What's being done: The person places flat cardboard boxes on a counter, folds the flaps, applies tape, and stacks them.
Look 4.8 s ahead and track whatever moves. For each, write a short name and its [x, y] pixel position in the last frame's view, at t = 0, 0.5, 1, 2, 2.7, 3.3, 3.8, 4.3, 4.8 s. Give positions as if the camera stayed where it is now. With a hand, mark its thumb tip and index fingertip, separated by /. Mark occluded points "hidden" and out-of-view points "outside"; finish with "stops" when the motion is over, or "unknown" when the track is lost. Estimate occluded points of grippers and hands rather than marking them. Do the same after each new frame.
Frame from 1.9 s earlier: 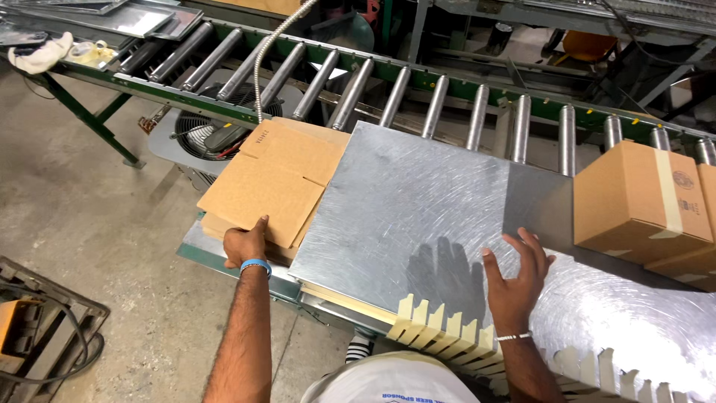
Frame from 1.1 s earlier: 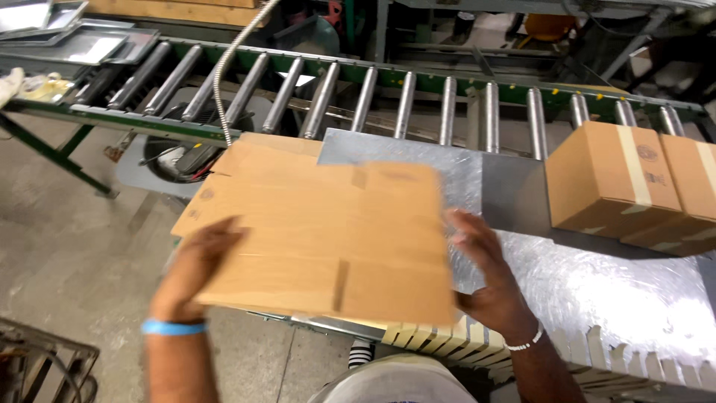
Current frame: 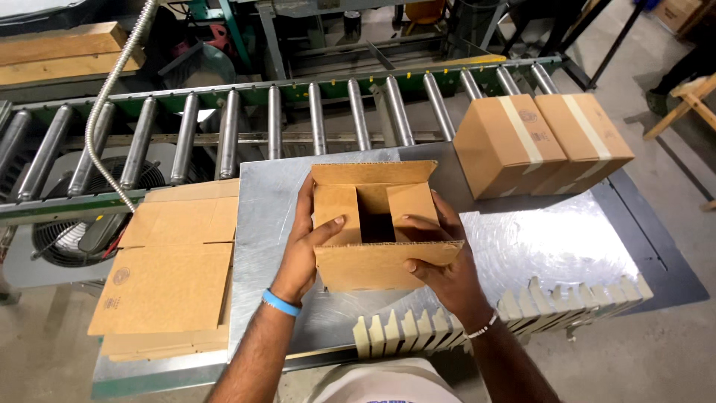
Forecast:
brown cardboard box: [378, 226] [381, 230] [384, 229] [378, 230] [377, 234] [377, 231] [372, 231] [373, 239] [373, 241]
strip of masking tape: [361, 338] [361, 338] [361, 338] [366, 342] [365, 344] [367, 348] [386, 325] [421, 281] [356, 223]
left hand: [342, 216]/[310, 171] [350, 231]/[348, 189] [367, 245]/[353, 199] [363, 311]/[365, 296] [354, 321]/[362, 310] [360, 332]/[360, 328] outside [379, 267]/[379, 246] [316, 214]/[312, 204]
right hand: [404, 262]/[417, 207] [400, 245]/[425, 177] [402, 232]/[415, 175] [402, 224]/[406, 178] [401, 227]/[405, 180] [409, 216]/[403, 180] [408, 212]/[389, 193] [395, 212]/[383, 221] [390, 219]/[385, 227]

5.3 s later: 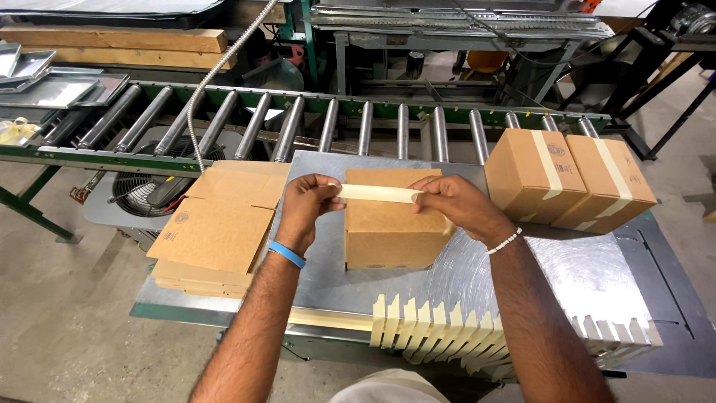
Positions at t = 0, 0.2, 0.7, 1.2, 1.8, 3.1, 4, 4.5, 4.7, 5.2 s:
strip of masking tape: [381, 194] [383, 194] [386, 194] [391, 194] [405, 198] [407, 196] [470, 154] [420, 248] [382, 225] [389, 210]
left hand: [338, 189]/[339, 186] [346, 192]/[344, 191] [347, 194]/[345, 194] [376, 214]/[371, 181] [380, 220]/[374, 187] [380, 220]/[375, 188] [371, 216]/[371, 187] [377, 215]/[372, 184] [375, 217]/[370, 183] [367, 234]/[366, 231]
right hand: [415, 203]/[414, 215] [420, 192]/[421, 208] [421, 191]/[422, 208] [420, 189]/[416, 205] [458, 205]/[459, 201] [456, 195]/[460, 197] [510, 123]/[513, 127] [434, 200]/[428, 200] [422, 187]/[420, 188] [430, 182]/[430, 184]

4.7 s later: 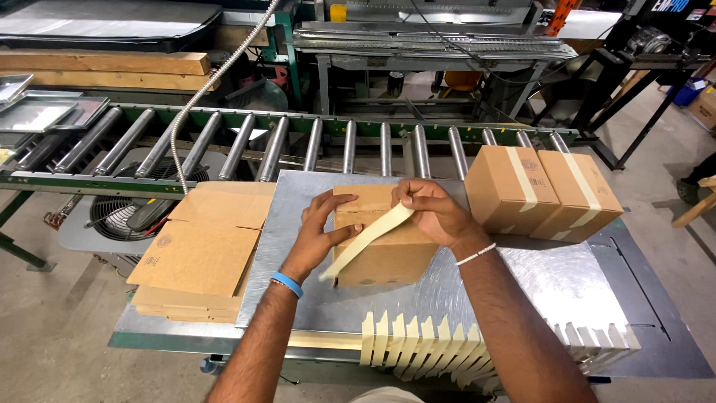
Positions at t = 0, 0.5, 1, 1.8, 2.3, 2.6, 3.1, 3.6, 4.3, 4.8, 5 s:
strip of masking tape: [366, 238] [371, 223] [361, 203] [374, 203] [378, 203] [378, 204] [380, 201] [382, 208] [384, 212] [396, 211] [370, 211]
left hand: [358, 231]/[353, 198] [351, 248]/[350, 245] [311, 213]/[310, 212] [327, 213]/[325, 217] [324, 213]/[324, 222] [327, 216]/[325, 222] [346, 213]/[343, 188] [352, 227]/[352, 200] [352, 227]/[354, 201] [384, 233]/[392, 204] [443, 246]/[423, 211]
right hand: [402, 201]/[401, 202] [410, 195]/[410, 197] [415, 190]/[422, 195] [423, 189]/[434, 192] [422, 191]/[433, 192] [420, 191]/[431, 192] [422, 189]/[431, 192] [428, 204]/[434, 202] [428, 209]/[439, 206] [426, 210]/[429, 212] [426, 210]/[430, 212]

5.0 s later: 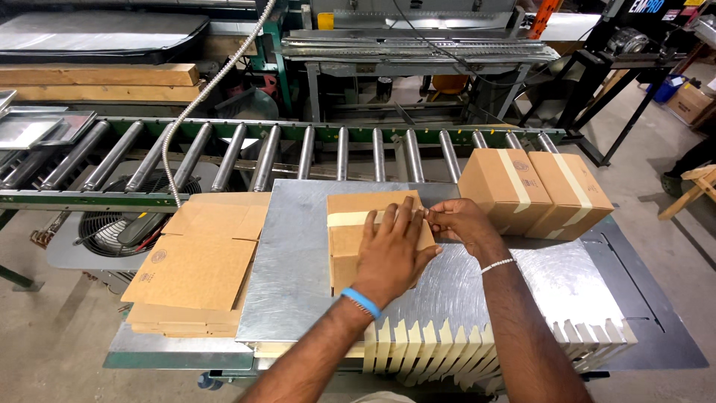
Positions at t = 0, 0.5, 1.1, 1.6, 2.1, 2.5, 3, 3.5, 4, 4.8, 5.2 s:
strip of masking tape: [367, 217] [384, 216] [375, 215] [374, 216] hidden hidden hidden hidden hidden hidden hidden
left hand: [441, 249]/[420, 215] [388, 234]/[358, 209] [346, 235]/[331, 212] [343, 239]/[324, 213] [331, 261]/[330, 238] [345, 265]/[322, 231] [338, 255]/[324, 234] [354, 261]/[340, 230] [356, 260]/[356, 237] [375, 330]/[374, 328] [371, 392]/[373, 392]
right hand: [422, 214]/[426, 215] [421, 212]/[424, 216] [424, 206]/[405, 222] [418, 238]/[411, 238] [465, 242]/[445, 234] [406, 277]/[430, 233] [420, 261]/[430, 248] [393, 253]/[436, 205] [380, 265]/[397, 242] [390, 260]/[383, 235] [396, 258]/[377, 238]

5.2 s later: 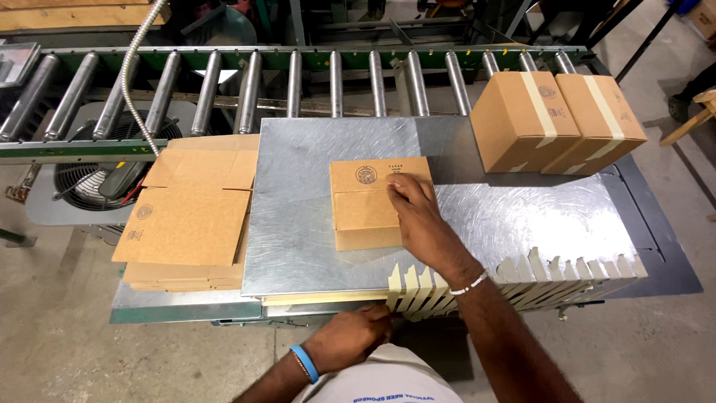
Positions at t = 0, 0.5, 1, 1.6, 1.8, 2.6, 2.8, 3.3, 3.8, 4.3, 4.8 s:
strip of masking tape: [382, 288] [382, 281] [381, 271] [358, 186] [362, 189] [366, 189] [366, 188] [376, 188] [379, 185] [379, 177] [380, 188]
left hand: [382, 339]/[384, 339] [350, 354]/[354, 363] [367, 228]/[367, 215] [322, 182]/[311, 180] [328, 189]/[317, 189] [328, 190]/[323, 193] [330, 191]/[325, 194] [356, 207]/[348, 179] stops
right hand: [406, 208]/[385, 187] [402, 209]/[383, 192] [389, 199]/[377, 192] [394, 189]/[404, 200] [396, 186]/[407, 197] [399, 184]/[402, 189] [397, 184]/[403, 193] [413, 186]/[418, 193] [428, 180]/[430, 187] [421, 156]/[426, 171] [428, 176]/[436, 190]

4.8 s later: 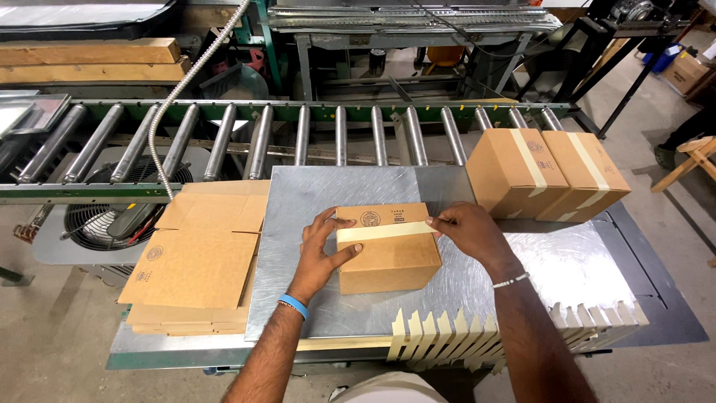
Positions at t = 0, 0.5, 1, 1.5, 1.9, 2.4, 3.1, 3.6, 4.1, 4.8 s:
brown cardboard box: [387, 247] [387, 247] [387, 246] [386, 247] [386, 247] [385, 248] [385, 246] [382, 240] [417, 220] [627, 134]
strip of masking tape: [385, 231] [384, 232] [397, 232] [384, 234] [385, 234] [385, 232] [385, 233] [384, 224] [422, 206] [646, 113]
left hand: [360, 248]/[353, 225] [360, 248]/[353, 224] [372, 255]/[388, 224] [431, 269]/[403, 229] [362, 259]/[341, 225] [358, 257]/[344, 227] [358, 257]/[346, 224] [345, 228]/[337, 233] [341, 207]/[350, 208] [274, 245]/[284, 240]
right hand: [429, 221]/[438, 233] [431, 224]/[443, 240] [426, 221]/[433, 242] [425, 223]/[426, 237] [427, 225]/[420, 233] [424, 237]/[418, 249] [427, 217]/[425, 222] [425, 236]/[454, 213] [417, 270]/[450, 218] [593, 149]/[666, 125]

